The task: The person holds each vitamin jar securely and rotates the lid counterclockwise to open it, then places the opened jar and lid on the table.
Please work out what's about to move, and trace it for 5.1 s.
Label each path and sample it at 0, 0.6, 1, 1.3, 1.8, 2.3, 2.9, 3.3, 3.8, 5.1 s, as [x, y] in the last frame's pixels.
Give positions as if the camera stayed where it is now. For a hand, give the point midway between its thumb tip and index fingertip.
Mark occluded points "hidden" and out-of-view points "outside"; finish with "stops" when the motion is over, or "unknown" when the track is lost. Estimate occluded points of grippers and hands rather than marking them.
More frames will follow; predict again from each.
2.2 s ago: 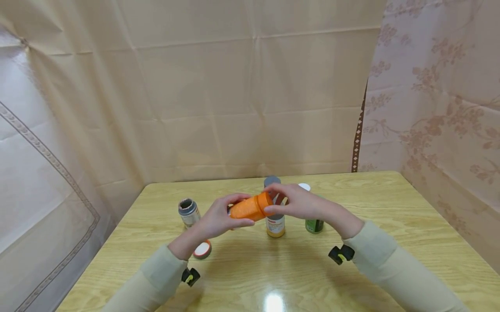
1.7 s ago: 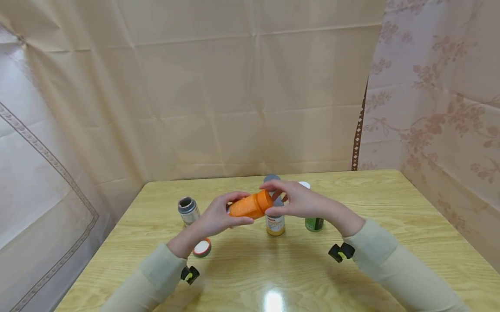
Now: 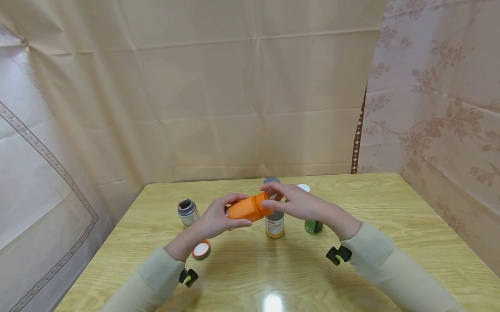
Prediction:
orange vitamin jar: [244, 210] [244, 209] [244, 209] [244, 209] [244, 210] [244, 211] [240, 209] [233, 208] [226, 203] [223, 204]
orange jar lid: [263, 204] [264, 202] [265, 203] [264, 202] [264, 203] [265, 205] [267, 201] [268, 199] [263, 199] [230, 231]
left hand: [252, 210] [252, 209] [252, 209] [252, 209] [251, 210] [252, 212] [247, 210] [238, 209] [231, 203] [227, 201]
right hand: [261, 198] [262, 204] [263, 205] [261, 199] [262, 205] [263, 207] [266, 202] [266, 201] [260, 200] [230, 232]

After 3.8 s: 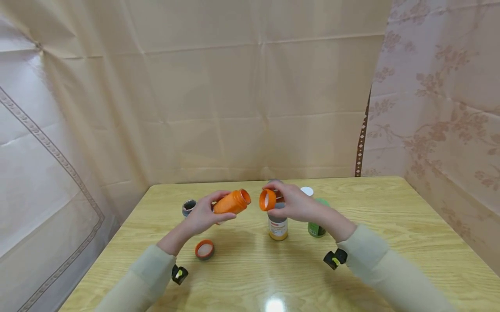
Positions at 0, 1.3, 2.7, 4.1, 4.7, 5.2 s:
orange jar lid: [267, 200] [234, 231] [228, 247] stops
left hand: [236, 204] [231, 202] [229, 203] [224, 193] [242, 197] [262, 206]
right hand: [265, 201] [235, 233] [228, 248] [245, 233] [280, 219] [300, 212]

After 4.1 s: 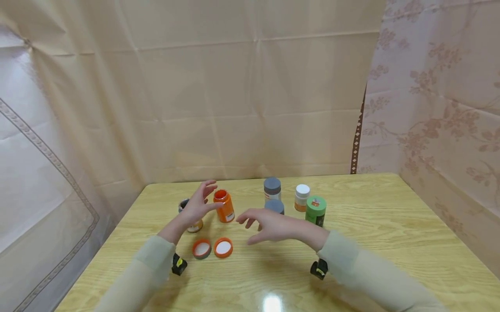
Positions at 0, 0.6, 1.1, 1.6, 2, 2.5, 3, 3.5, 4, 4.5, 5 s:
gray vitamin jar with white and yellow label: [275, 225] [275, 225] [275, 225] [275, 225] [275, 225] [274, 226] [274, 226] [265, 219] [258, 216] [253, 215] [252, 214]
left hand: [220, 192] [239, 196] [259, 205] [268, 207] [273, 212] [276, 215] [277, 216] [270, 212] [265, 211] stops
right hand: [242, 231] [276, 217] [297, 209] [315, 208] [325, 210] [334, 211] [332, 209] [316, 202] [297, 198] [276, 201] [271, 205]

